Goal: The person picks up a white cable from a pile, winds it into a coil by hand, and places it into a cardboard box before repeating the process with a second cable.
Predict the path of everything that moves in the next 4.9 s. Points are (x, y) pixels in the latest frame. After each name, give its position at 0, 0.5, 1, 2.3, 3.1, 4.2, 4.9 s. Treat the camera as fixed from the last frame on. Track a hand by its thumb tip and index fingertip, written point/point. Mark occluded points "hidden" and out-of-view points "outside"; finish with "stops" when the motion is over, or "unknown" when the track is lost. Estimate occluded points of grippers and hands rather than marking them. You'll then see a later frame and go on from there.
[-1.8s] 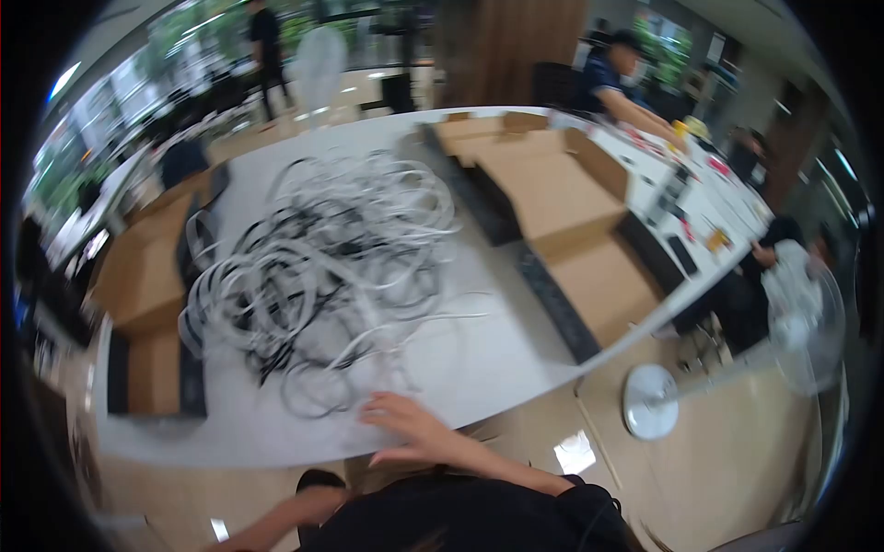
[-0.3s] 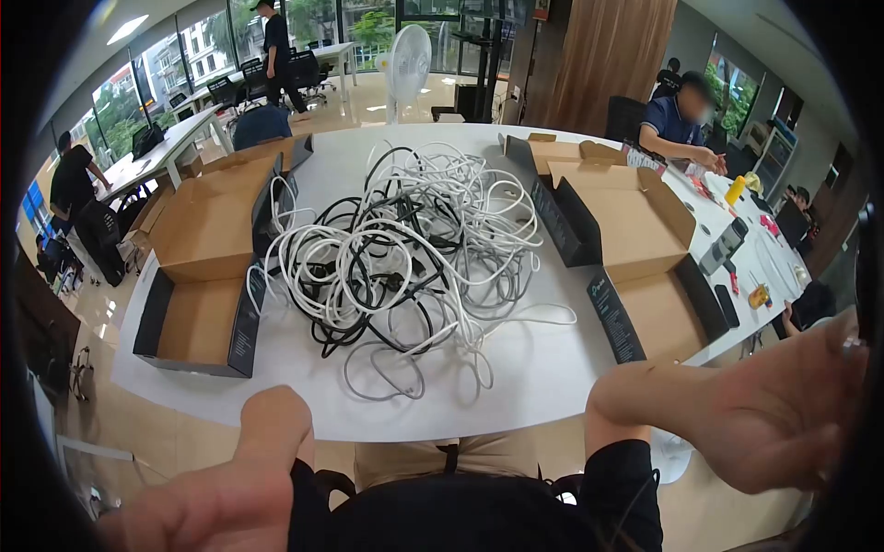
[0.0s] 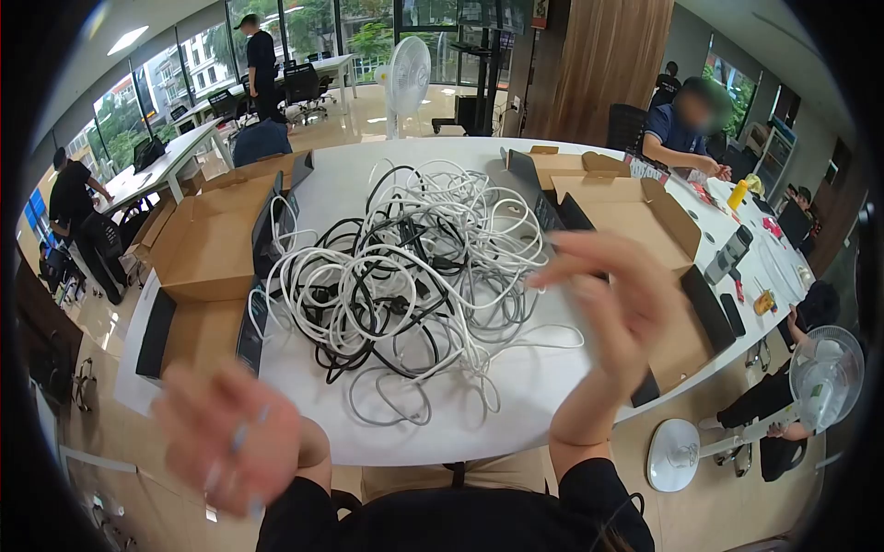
white cable: (503, 235) (503, 235) (516, 219) (517, 226) (451, 213) (494, 253) (507, 267)
left hand: (226, 484)/(227, 477) (422, 292)/(428, 260) (412, 306)/(406, 276) (412, 304)/(408, 281) (389, 231)/(384, 222) (343, 292)/(349, 274) (325, 220)/(331, 227)
right hand: (570, 277)/(563, 236) (538, 220)/(535, 206) (549, 218)/(555, 218) (594, 239)/(600, 212) (549, 215)/(554, 178) (746, 262)/(730, 244) (751, 277)/(742, 261)

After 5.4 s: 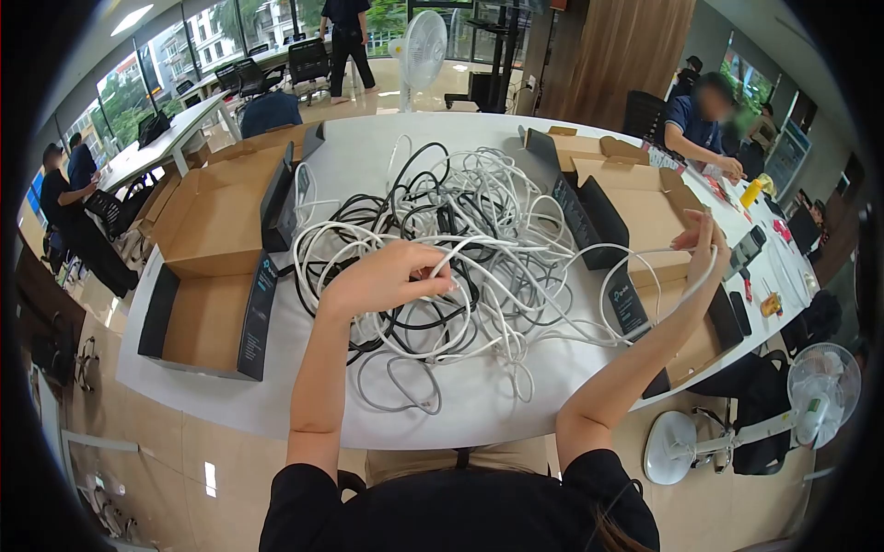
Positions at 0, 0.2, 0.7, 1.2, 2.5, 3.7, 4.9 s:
white cable: (566, 262) (577, 262) (569, 274) (636, 345) (663, 461) (625, 405) (640, 420)
left hand: (449, 284)/(439, 280) (418, 222)/(432, 255) (363, 177)/(383, 172) (488, 250)/(496, 243) (464, 235)/(484, 219) (469, 200)/(462, 172) (476, 207)/(502, 150)
right hand: (711, 210)/(688, 214) (704, 225)/(690, 224) (687, 245)/(671, 230) (785, 368)/(783, 363) (722, 470)/(745, 504) (588, 498)/(600, 494) (659, 451)/(669, 440)

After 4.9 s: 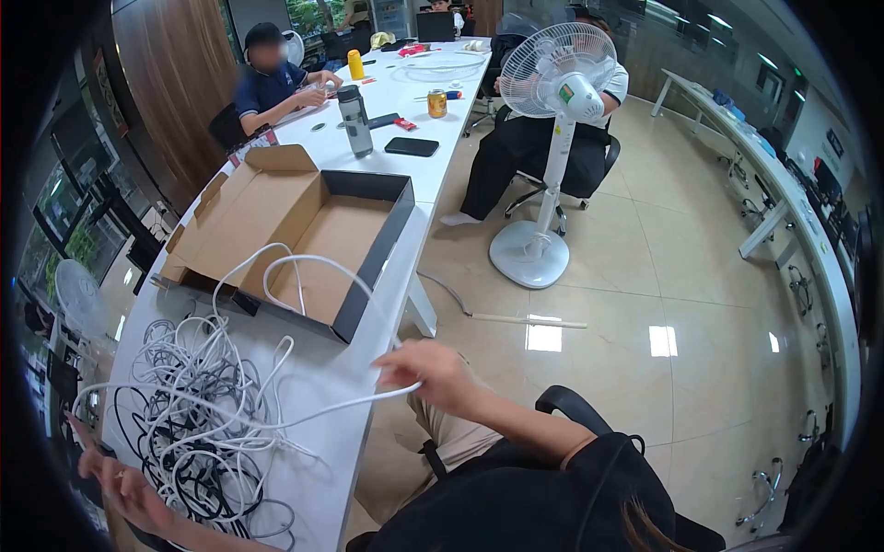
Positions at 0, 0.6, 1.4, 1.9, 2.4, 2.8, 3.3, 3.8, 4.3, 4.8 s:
white cable: (311, 411) (277, 425) (295, 410) (275, 439) (262, 447) (201, 462) (108, 468) (122, 477) (119, 404) (106, 421)
left hand: (97, 473)/(79, 425) (90, 469)/(77, 443) unknown
right hand: (386, 384)/(381, 366) (361, 435)/(330, 406) (468, 361)/(476, 342) (415, 430)/(411, 417) (290, 506)/(251, 482) (217, 501)/(192, 476) (104, 415)/(128, 440) (149, 446)/(144, 441) (102, 344)/(103, 342) (101, 344)/(100, 345)

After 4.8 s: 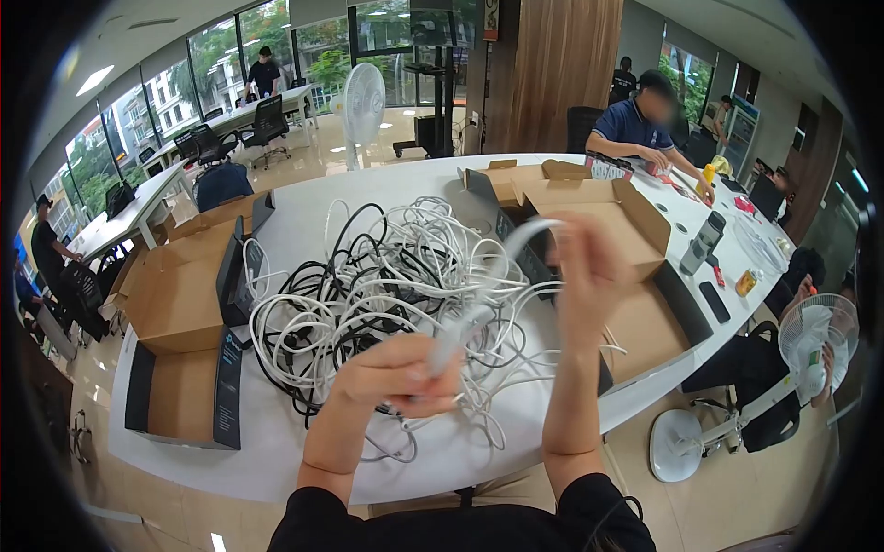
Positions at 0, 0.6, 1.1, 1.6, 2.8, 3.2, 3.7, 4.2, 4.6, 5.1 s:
white cable: (490, 287) (362, 298) (351, 313) (472, 197) (453, 288) (455, 288) (468, 279) (469, 307) (454, 326) (437, 271)
left hand: (414, 367)/(418, 400) (264, 279)/(291, 295) (111, 423)/(137, 429) (184, 289)/(214, 293) (378, 244)/(398, 243) (338, 231)/(357, 215) (344, 313)/(398, 293) (371, 345)/(368, 374) (391, 339)/(437, 350) (349, 261)/(374, 253)
right hand: (552, 228)/(541, 223) (392, 354)/(387, 330) (444, 297)/(447, 295) (549, 318)/(535, 260) (585, 305)/(576, 298) (568, 316)/(562, 308) (458, 301)/(496, 216) (506, 296)/(472, 294) (504, 305)/(489, 293) (491, 307)/(499, 269)

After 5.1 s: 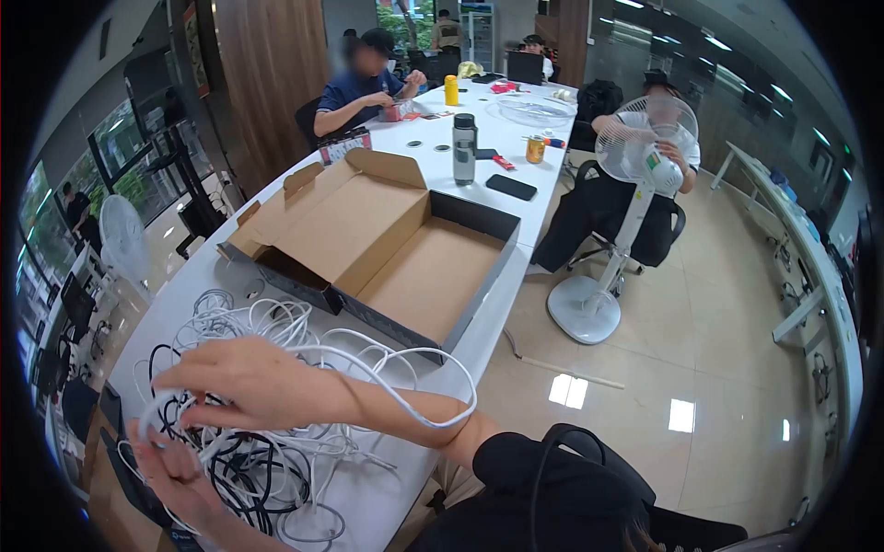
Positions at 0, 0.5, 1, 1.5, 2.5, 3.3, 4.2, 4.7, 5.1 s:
white cable: (166, 411) (123, 367) (142, 390) (183, 384) (164, 442) (170, 410) (134, 413) (149, 405) (171, 387)
left hand: (131, 441)/(142, 419) (107, 440)/(112, 425) (127, 433)/(141, 431) (153, 461)/(188, 418) (118, 472)/(102, 441) (148, 437)/(135, 397) (96, 454)/(104, 437) (126, 435)/(150, 429) (162, 427)/(182, 415)
right hand: (193, 424)/(175, 391) (192, 313)/(185, 336) (184, 374)/(172, 373) (214, 338)/(196, 346) (174, 419)/(161, 372) (187, 405)/(174, 387) (227, 397)/(216, 373) (183, 417)/(184, 388) (185, 376)/(206, 383)

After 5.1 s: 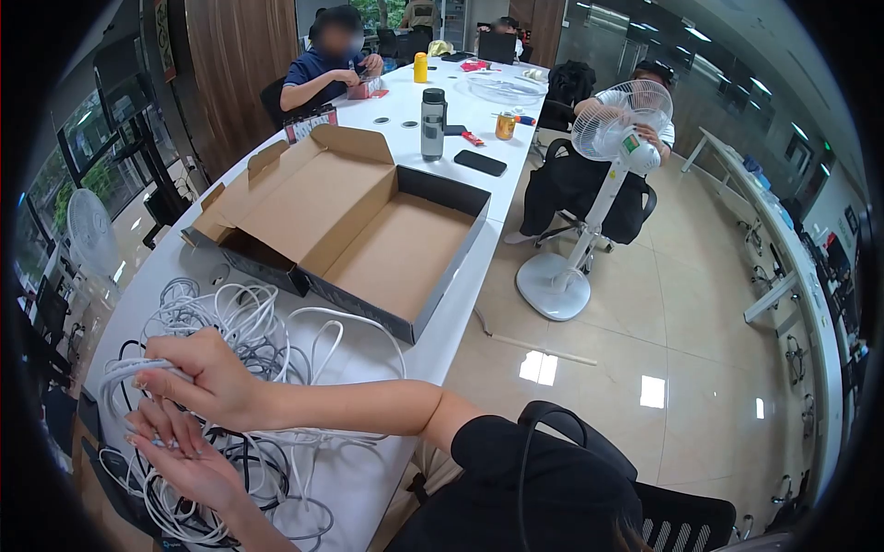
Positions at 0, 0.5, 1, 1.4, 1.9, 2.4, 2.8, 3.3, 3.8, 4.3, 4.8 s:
white cable: (135, 386) (148, 424) (136, 416) (115, 417) (157, 361) (158, 407) (121, 412) (166, 444) (116, 440) (111, 418) (114, 416)
left hand: (132, 431)/(151, 416) (130, 432)/(154, 434) (98, 438)/(124, 451) (89, 451)/(117, 468) (155, 436)/(188, 436) (114, 413)/(162, 406) (94, 443)/(127, 463) (108, 453)/(174, 465) unknown
right hand: (145, 373)/(168, 379) (162, 428)/(195, 400) (155, 421)/(173, 383) (145, 405)/(155, 394) (168, 297)/(164, 315) (150, 368)/(170, 367) (137, 383)/(125, 372) (169, 405)/(172, 400) (169, 422)/(162, 403) (139, 387)/(153, 406) (141, 341)/(141, 357)

